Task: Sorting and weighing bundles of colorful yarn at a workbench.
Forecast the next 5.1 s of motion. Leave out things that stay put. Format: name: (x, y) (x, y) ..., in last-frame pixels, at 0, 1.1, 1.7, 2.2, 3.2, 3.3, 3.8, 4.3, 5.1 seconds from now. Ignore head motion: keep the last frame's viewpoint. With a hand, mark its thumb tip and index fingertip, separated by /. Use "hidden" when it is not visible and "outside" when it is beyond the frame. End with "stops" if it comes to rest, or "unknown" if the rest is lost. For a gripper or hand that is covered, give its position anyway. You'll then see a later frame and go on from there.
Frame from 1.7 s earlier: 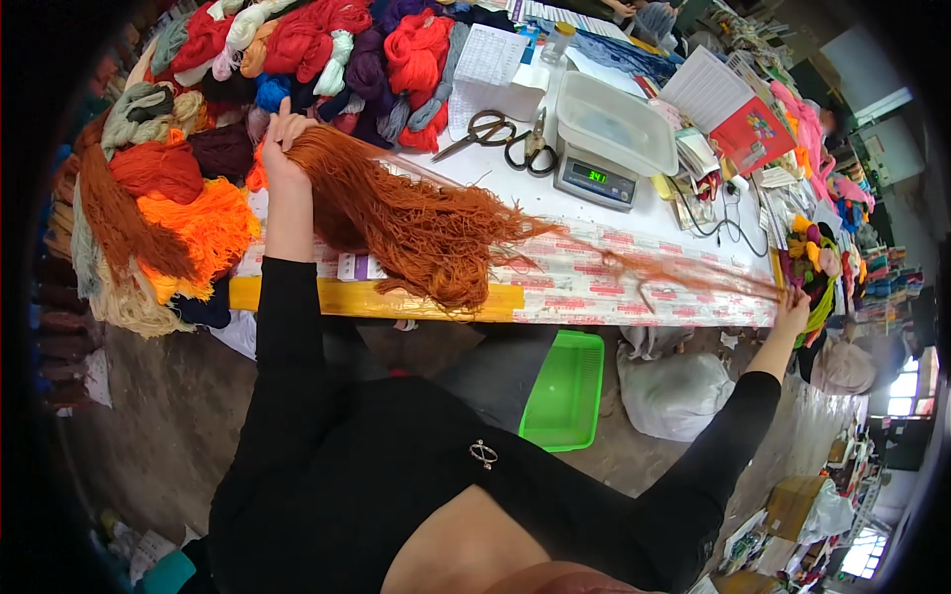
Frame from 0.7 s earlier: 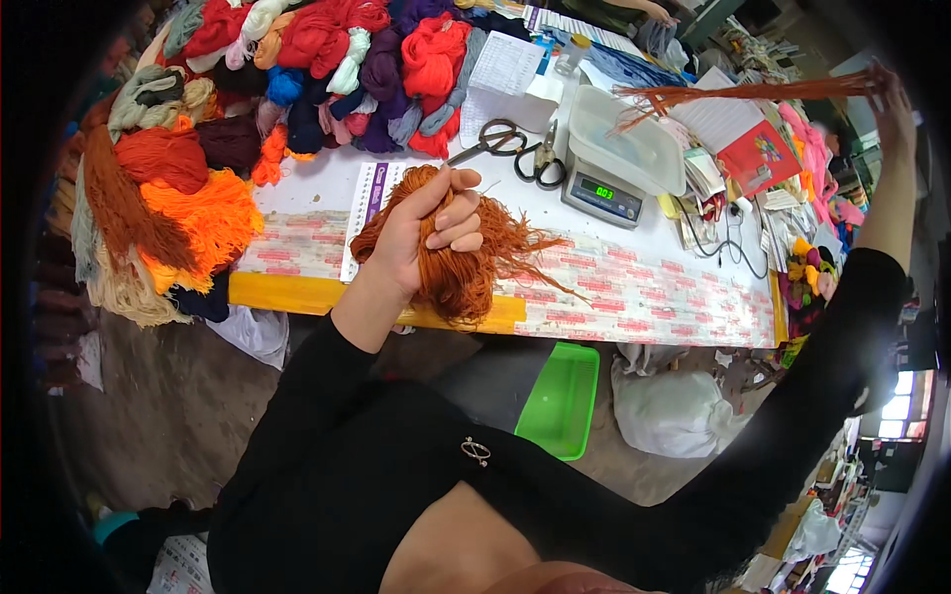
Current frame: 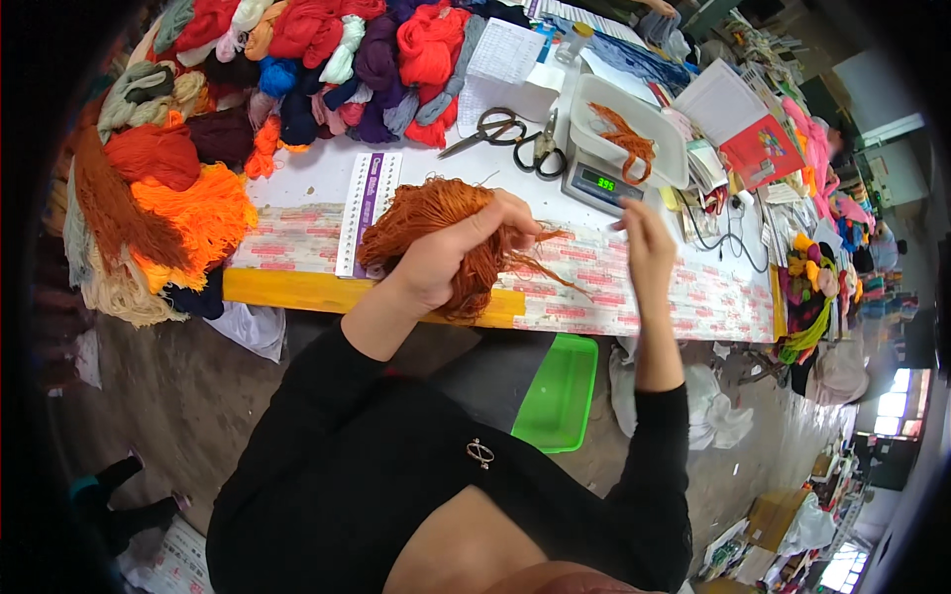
large rust-orange yarn bundle: (431, 220) (447, 237) (445, 236) (441, 235) (437, 236) (442, 238) (462, 258) (468, 270) (450, 249)
small bunch of rust-orange yarn strands: (627, 140) (627, 140) (627, 140) (627, 140) (627, 140) (627, 140) (563, 243) (560, 295) hidden
left hand: (497, 204)/(532, 235) (524, 234)/(550, 262) (524, 219)/(558, 238) (520, 219)/(550, 239) (479, 200)/(537, 212) (476, 201)/(548, 206) (486, 194)/(549, 200) (500, 210)/(571, 219) (521, 227)/(566, 238)
right hand: (625, 218)/(623, 206) (559, 286)/(548, 294) (552, 277)/(544, 265) (563, 277)/(560, 279) (606, 217)/(612, 201) (626, 192)/(637, 180) (529, 335)/(531, 341) (560, 323)/(555, 321) (595, 276)/(582, 271)

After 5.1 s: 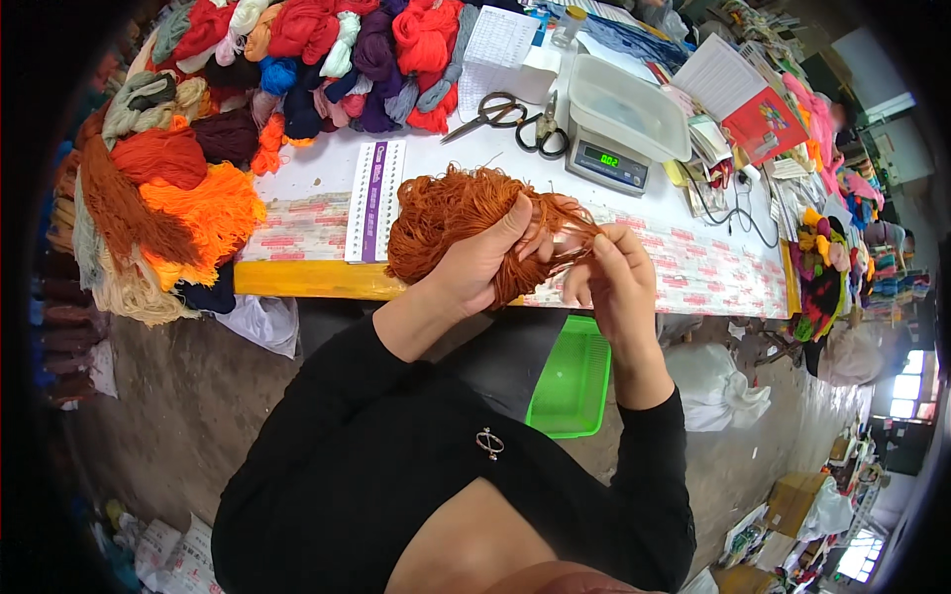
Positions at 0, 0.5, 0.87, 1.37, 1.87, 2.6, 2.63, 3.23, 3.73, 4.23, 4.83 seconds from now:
large rust-orange yarn bundle: (453, 220) (459, 216) (425, 205) (449, 215) (468, 220) (441, 211) (444, 213) (441, 219) stops
small bunch of rust-orange yarn strands: hidden (655, 225) (695, 276) (727, 229) (706, 95) (631, 120) stops
left hand: (522, 193)/(568, 204) (371, 117)/(383, 145) (271, 112)/(274, 124) (346, 115)/(399, 111) (420, 148)/(464, 170) (516, 196)/(549, 205) (520, 199)/(553, 207) (496, 191)/(537, 201) (494, 191)/(538, 198) (504, 200)/(552, 213) (510, 200)/(552, 211)
right hand: (599, 240)/(585, 235) (742, 233)/(730, 238) (799, 292)/(790, 299) (845, 176)/(832, 175) (835, 61)/(824, 50) (541, 235)/(539, 229) (535, 238)/(534, 233) (561, 240)/(550, 245) (561, 239)/(553, 245) (534, 245)/(526, 239) (536, 245)/(533, 245)

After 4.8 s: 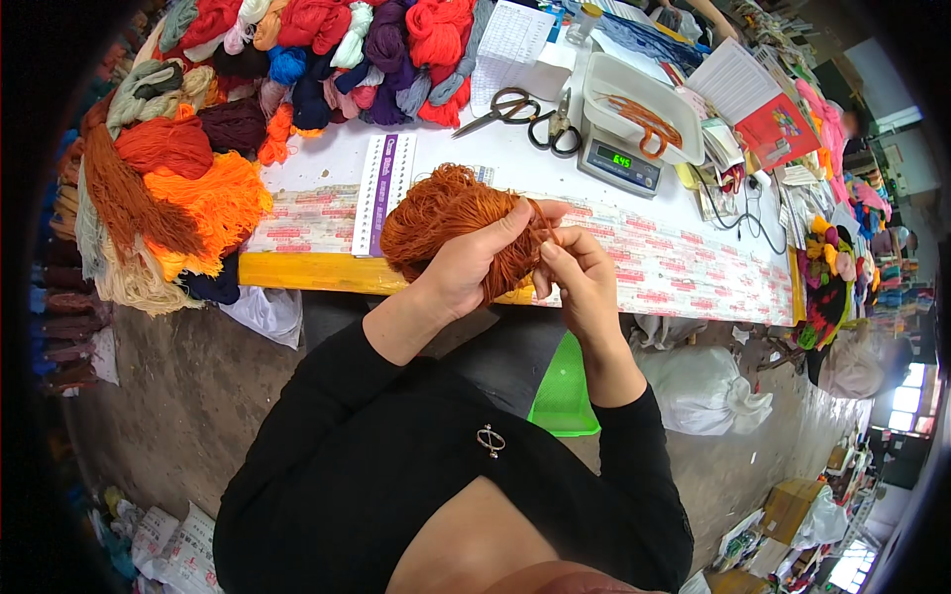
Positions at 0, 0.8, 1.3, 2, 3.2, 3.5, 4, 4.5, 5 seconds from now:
large rust-orange yarn bundle: (449, 217) (451, 218) (450, 216) (449, 216) (456, 229) (456, 229) (475, 224) stops
left hand: (523, 200)/(565, 213) (510, 194)/(552, 203) (515, 197)/(553, 210) (511, 197)/(537, 214) (370, 220)/(381, 235) (378, 210)/(419, 215) (418, 205)/(459, 229) (413, 201)/(448, 228) (426, 191)/(472, 209)
right hand: (548, 246)/(544, 246) (552, 253)/(544, 262) (577, 241)/(562, 251) (563, 253)/(549, 270) unknown

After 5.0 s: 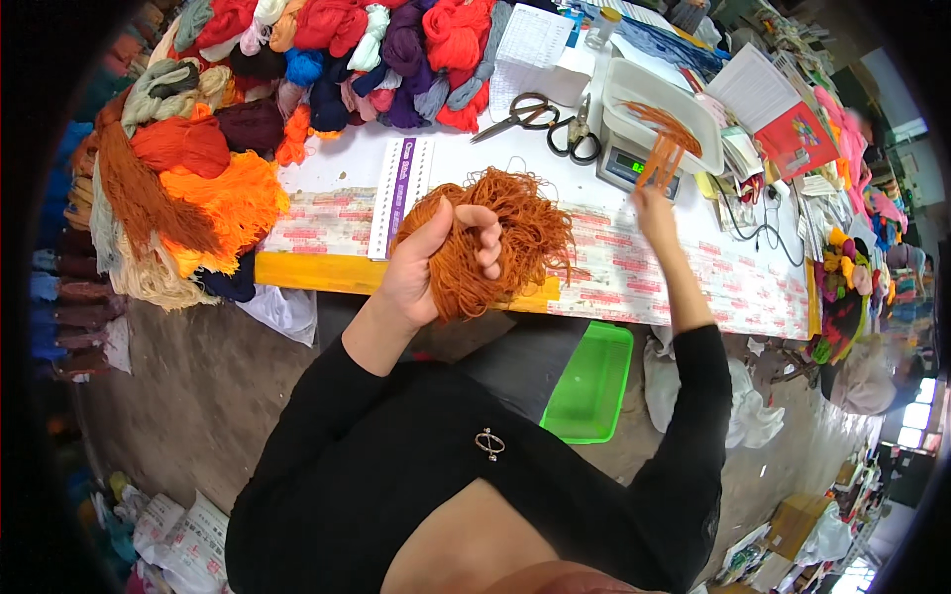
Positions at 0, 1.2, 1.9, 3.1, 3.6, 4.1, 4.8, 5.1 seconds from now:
large rust-orange yarn bundle: (490, 238) (481, 235) (487, 230) (437, 219) (449, 214) (455, 228) (475, 226) (478, 228)
small bunch of rust-orange yarn strands: hidden hidden hidden (726, 279) (763, 257) (754, 79) (659, 124) (659, 124)
left hand: (443, 198)/(489, 218) (549, 242)/(586, 243) (531, 240)/(557, 270) (262, 137)/(269, 146) (294, 119)/(338, 87) (365, 153)/(405, 162) (487, 195)/(532, 226) (553, 237)/(580, 245)
right hand: (632, 206)/(635, 203) (548, 284)/(554, 273) (595, 286)/(586, 300) (844, 329)/(844, 341) (882, 230)/(870, 214) unknown

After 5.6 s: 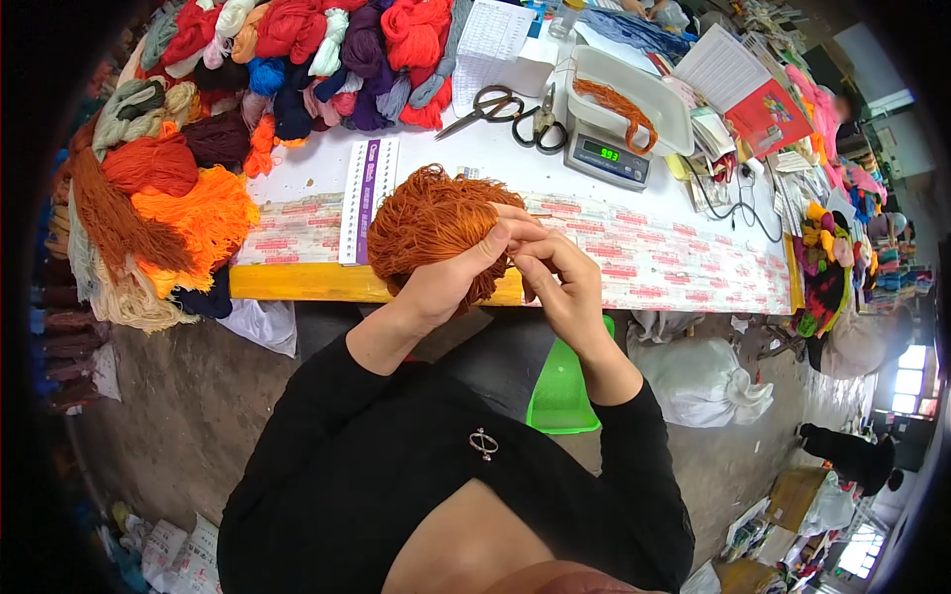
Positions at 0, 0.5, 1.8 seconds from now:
small bunch of rust-orange yarn strands: (621, 108) (621, 108) (568, 144)
left hand: (506, 223)/(544, 240) (474, 204)/(510, 228) (546, 185)/(547, 213)
right hand: (523, 258)/(522, 261) (574, 211)/(566, 211) (584, 214)/(561, 226)

